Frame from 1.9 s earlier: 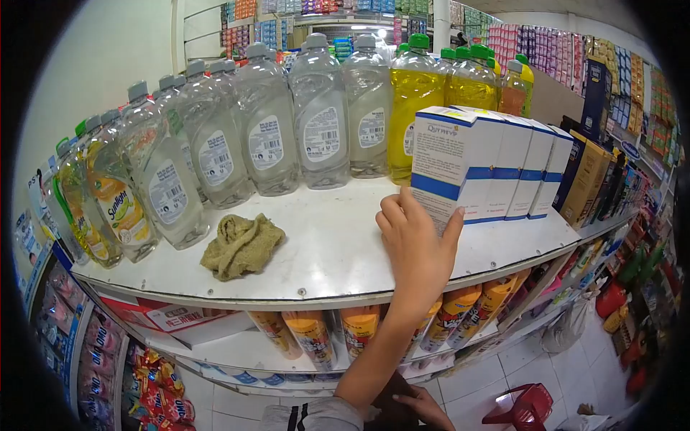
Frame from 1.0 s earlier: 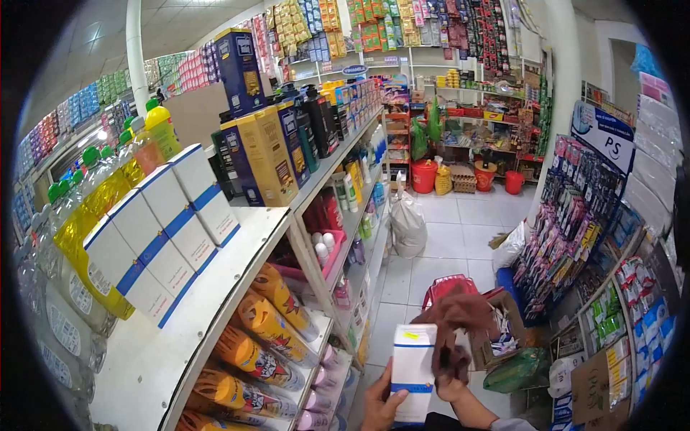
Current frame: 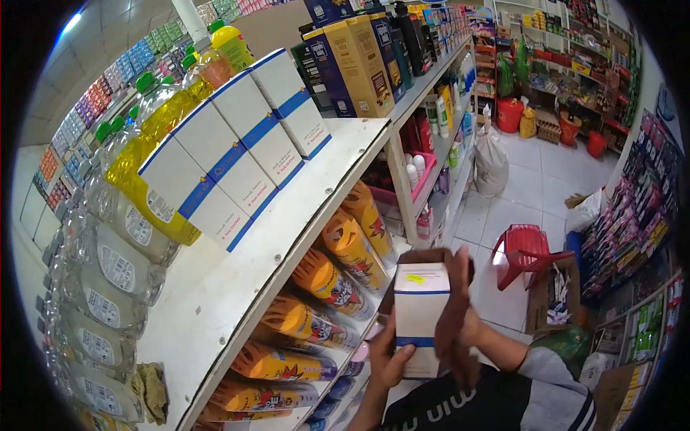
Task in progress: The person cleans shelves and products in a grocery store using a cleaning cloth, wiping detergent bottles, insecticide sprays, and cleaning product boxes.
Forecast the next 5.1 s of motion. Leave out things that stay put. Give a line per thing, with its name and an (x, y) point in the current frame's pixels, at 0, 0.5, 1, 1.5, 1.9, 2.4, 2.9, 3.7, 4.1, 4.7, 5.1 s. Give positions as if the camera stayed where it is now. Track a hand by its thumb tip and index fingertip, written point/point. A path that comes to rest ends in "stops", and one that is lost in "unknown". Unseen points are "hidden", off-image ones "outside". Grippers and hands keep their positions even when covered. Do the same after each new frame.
white carton with blue stripe: (420, 318) (467, 311) (474, 289) (369, 323) (367, 355) (345, 363) (375, 381) (133, 352) (117, 323) (122, 328) (122, 328)
white carton with blue stripe: (194, 196) (194, 196) (194, 196) (194, 196) (194, 196) (194, 196) (194, 196) (194, 196) (194, 196) (196, 198) (176, 301)
brown cleaning cloth: (455, 318) (490, 302) (498, 317) (432, 328) (377, 340) (388, 358) (403, 337) (406, 356) (412, 357) (413, 370) (418, 343)
left hand: (411, 345)/(398, 310) (462, 344)/(447, 305) (461, 323)/(452, 298) (413, 313)/(396, 290) (405, 307)/(390, 286) (397, 318)/(382, 296) (350, 377)/(336, 350) (184, 375)/(115, 375) (162, 341)/(105, 347) (211, 196)/(176, 199) (199, 286)/(134, 298)
right hand: (432, 333)/(455, 252) (487, 320)/(484, 291) (485, 327)/(505, 268) (425, 326)/(406, 304) (371, 329)/(358, 312) (375, 359)/(360, 334) (381, 359)/(368, 353) (408, 353)/(394, 361) (400, 354)/(395, 359) (417, 359)/(404, 355) (413, 331)/(410, 325)

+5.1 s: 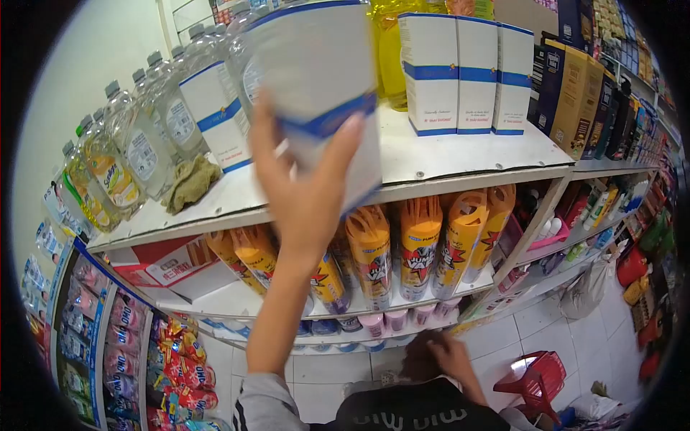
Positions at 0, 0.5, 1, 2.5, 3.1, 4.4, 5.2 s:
white carton with blue stripe: (321, 113) (429, 305) (394, 298) (401, 321) (428, 332) (334, 337) (350, 329)
brown cleaning cloth: (424, 357) (455, 309) (420, 353) (399, 347) (403, 327) (391, 328) (407, 348)
left hand: (353, 122)/(276, 85) (420, 350)/(406, 299) (399, 344)/(367, 299) (401, 355)/(382, 325) (424, 356)/(407, 311) (353, 359)/(317, 316) (358, 370)/(316, 331)
right hand: (432, 344)/(435, 337) (432, 346)/(460, 291) (413, 382)/(419, 344) (408, 349)/(403, 315) (413, 362)/(417, 327) (373, 337)/(381, 308) (401, 358)/(391, 333)

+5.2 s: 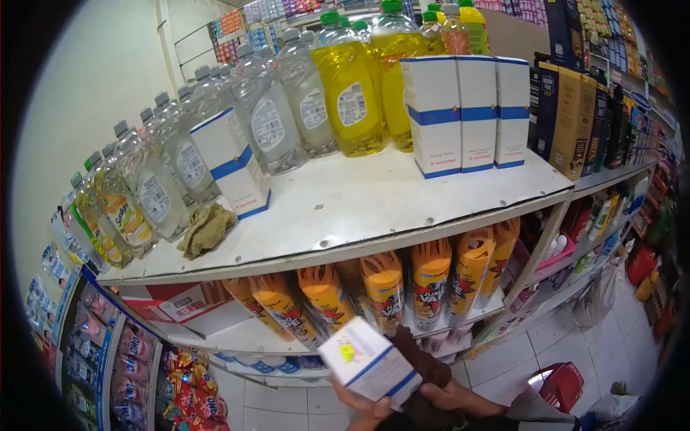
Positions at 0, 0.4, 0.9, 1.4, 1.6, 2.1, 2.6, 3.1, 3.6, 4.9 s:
white carton with blue stripe: (370, 364) (225, 215) (263, 162) (265, 150) (265, 152) stops
brown cleaning cloth: (424, 377) (406, 396) (406, 400) (411, 400) (410, 403) (407, 404) (410, 407) (406, 410) stops
left hand: (379, 401)/(337, 367) (238, 242)/(185, 238) (296, 194)/(244, 195) (300, 181)/(261, 195) (298, 179)/(260, 194) (299, 185)/(257, 195) (293, 170)/(208, 153) (293, 171)/(208, 148) (300, 172)/(214, 147) (236, 175)/(231, 176)
right hand: (419, 387)/(408, 365) (400, 409)/(409, 397) (401, 411)/(412, 399) (405, 409)/(418, 399) (404, 411)/(414, 401) (400, 412)/(416, 404) (405, 417)/(420, 409) (404, 420)/(417, 412) (400, 421)/(414, 413) (398, 419)/(413, 411)

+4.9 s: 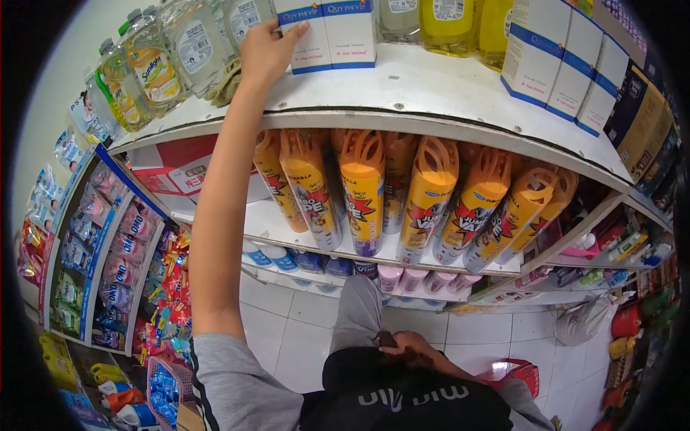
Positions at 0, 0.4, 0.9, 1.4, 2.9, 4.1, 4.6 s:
white carton with blue stripe: (536, 45) (536, 45) (536, 45) (557, 48) (456, 293) (406, 279) (451, 311)
brown cleaning cloth: (388, 343) (392, 343) (408, 342) (424, 346) (485, 302) (450, 296) (504, 286)
left hand: (304, 25)/(295, 29) (302, 29)/(295, 26) (545, 39)/(549, 8) (593, 71)/(584, 14) (466, 313)/(443, 253) (414, 282)/(398, 224) (463, 336)/(461, 293)
right hand: (382, 351)/(398, 347) (384, 351)/(400, 348) (411, 340)/(410, 344) (433, 352)/(427, 346) (444, 342)/(453, 307) (448, 348)/(450, 306) (497, 321)/(505, 278)

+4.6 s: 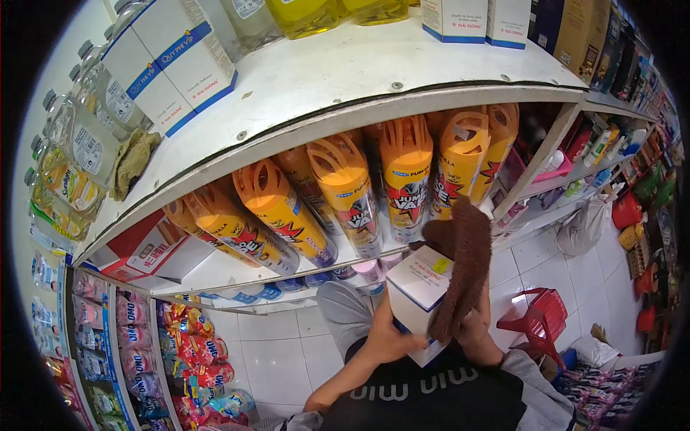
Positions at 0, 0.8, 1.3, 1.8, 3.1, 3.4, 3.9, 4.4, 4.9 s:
white carton with blue stripe: (423, 300) (377, 316) (328, 297) (368, 289) outside (261, 4) (228, 18) (218, 19) (217, 20)
brown cleaning cloth: (464, 264) (409, 276) (401, 315) (423, 297) (388, 24) (342, 35) (286, 38) (275, 37) (274, 40)
left hand: (431, 337)/(422, 283) (364, 341)/(354, 288) (302, 311)/(254, 279) (412, 325)/(371, 302) (247, 179)/(215, 145) (247, 179)/(217, 143) (251, 177)/(222, 143) stops
right hand: (463, 311)/(466, 250) (418, 337)/(398, 272) (409, 328)/(392, 308) (406, 332)/(412, 275) (317, 25)/outside (274, 34)/(302, 10) (241, 52)/(272, 32) (230, 54)/(270, 43) (230, 56)/(274, 42)

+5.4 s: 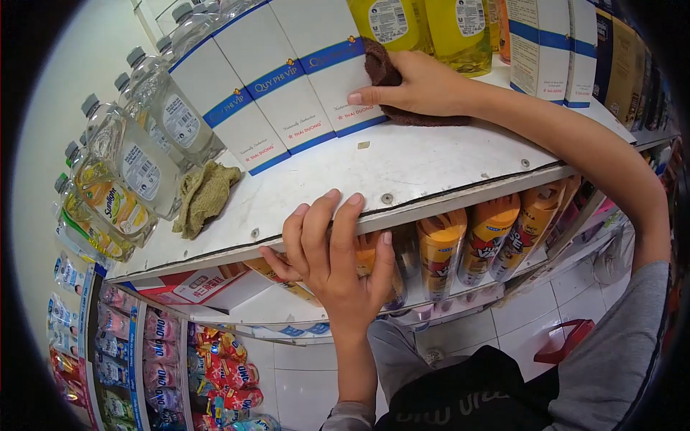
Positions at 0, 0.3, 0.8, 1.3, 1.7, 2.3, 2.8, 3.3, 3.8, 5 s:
white carton with blue stripe: (540, 41) (540, 41) (540, 41) (540, 41) (540, 41) (540, 41) outside (528, 7) (587, 40) (441, 334)
brown cleaning cloth: (390, 88) (389, 87) (389, 86) (387, 84) (403, 84) (568, 81) (565, 70) (550, 65) (619, 99) (476, 340)
right hand: (358, 101)/(384, 83) (359, 101)/(380, 85) (363, 99)/(370, 75) (359, 96)/(373, 81) (368, 77)/(375, 72) (554, 29)/outside unknown

